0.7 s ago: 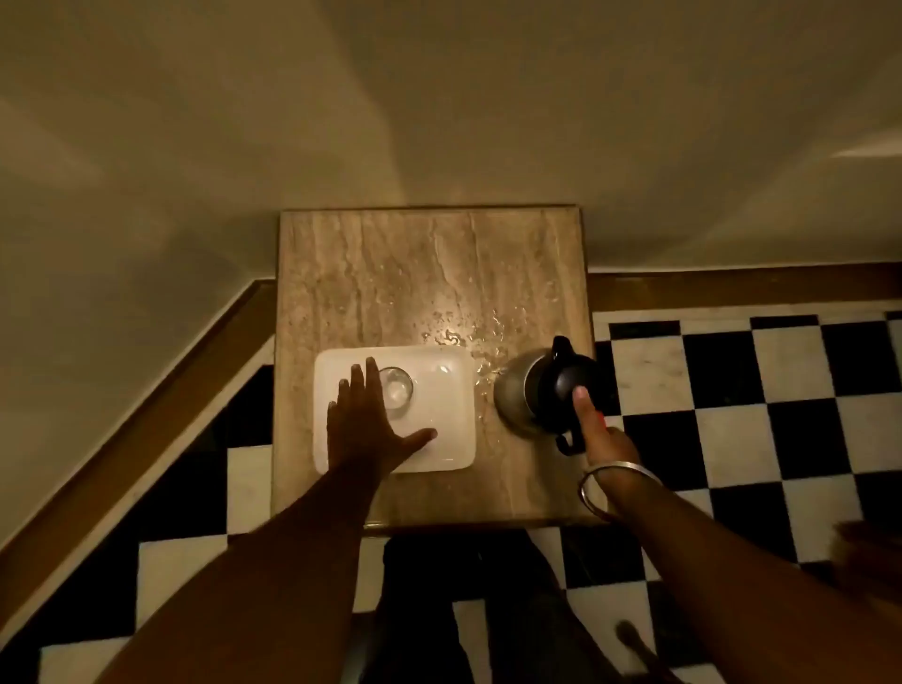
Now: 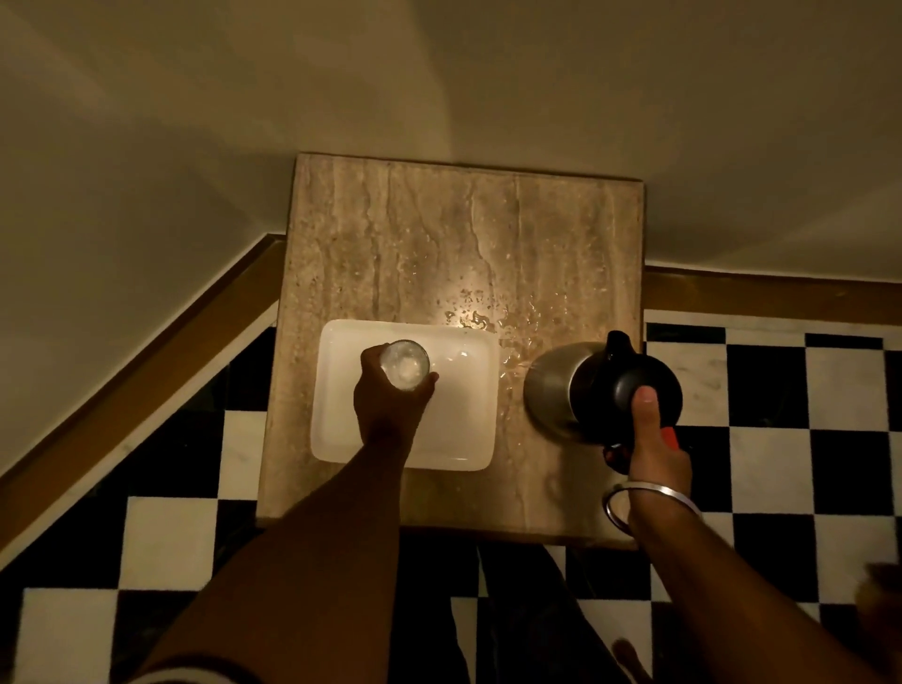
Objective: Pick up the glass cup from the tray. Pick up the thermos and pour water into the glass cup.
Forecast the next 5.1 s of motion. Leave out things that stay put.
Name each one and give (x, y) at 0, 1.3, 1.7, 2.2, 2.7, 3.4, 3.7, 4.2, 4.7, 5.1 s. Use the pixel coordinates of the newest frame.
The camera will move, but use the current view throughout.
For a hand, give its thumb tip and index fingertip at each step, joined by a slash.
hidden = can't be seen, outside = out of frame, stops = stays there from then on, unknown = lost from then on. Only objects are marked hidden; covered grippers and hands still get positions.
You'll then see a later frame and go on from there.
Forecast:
small clear glass cup: (404, 365) (375, 354) (326, 344) (375, 345) (441, 335) (437, 365) (421, 382) (406, 391) (429, 403) (455, 418)
left hand: (441, 373)/(390, 347) (420, 422)/(357, 281) (376, 420)/(306, 237) (422, 427)/(351, 228) (490, 422)/(408, 198) (497, 457)/(403, 245) (483, 471)/(387, 262) (468, 486)/(374, 274) (490, 506)/(402, 286) (518, 515)/(432, 295)

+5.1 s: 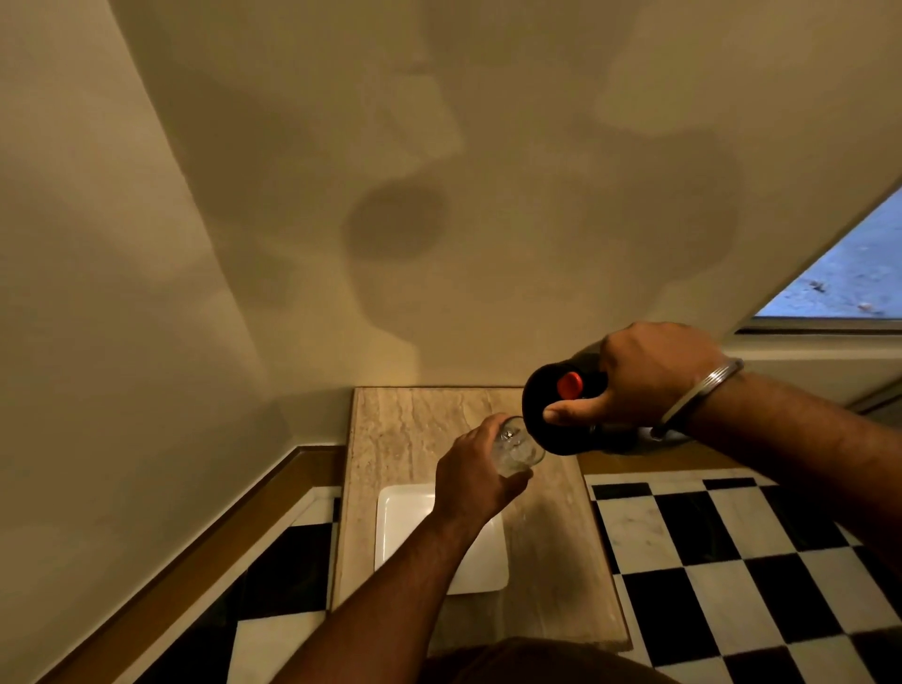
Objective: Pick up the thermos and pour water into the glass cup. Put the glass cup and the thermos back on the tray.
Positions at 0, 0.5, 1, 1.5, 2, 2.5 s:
small clear glass cup: (516, 446) (515, 452) (512, 442) (509, 448) (467, 489) (452, 519)
steel thermos with black lid: (615, 398) (622, 398) (614, 384) (617, 428) (592, 482) (557, 497)
left hand: (538, 472)/(505, 413) (538, 478)/(507, 421) (534, 466)/(502, 411) (532, 471)/(497, 421) (487, 510)/(455, 473) (469, 537)/(442, 505)
right hand: (554, 413)/(585, 384) (539, 425)/(585, 393) (533, 409)/(572, 377) (575, 395)/(628, 410) (623, 447)/(613, 498) (606, 499)/(566, 528)

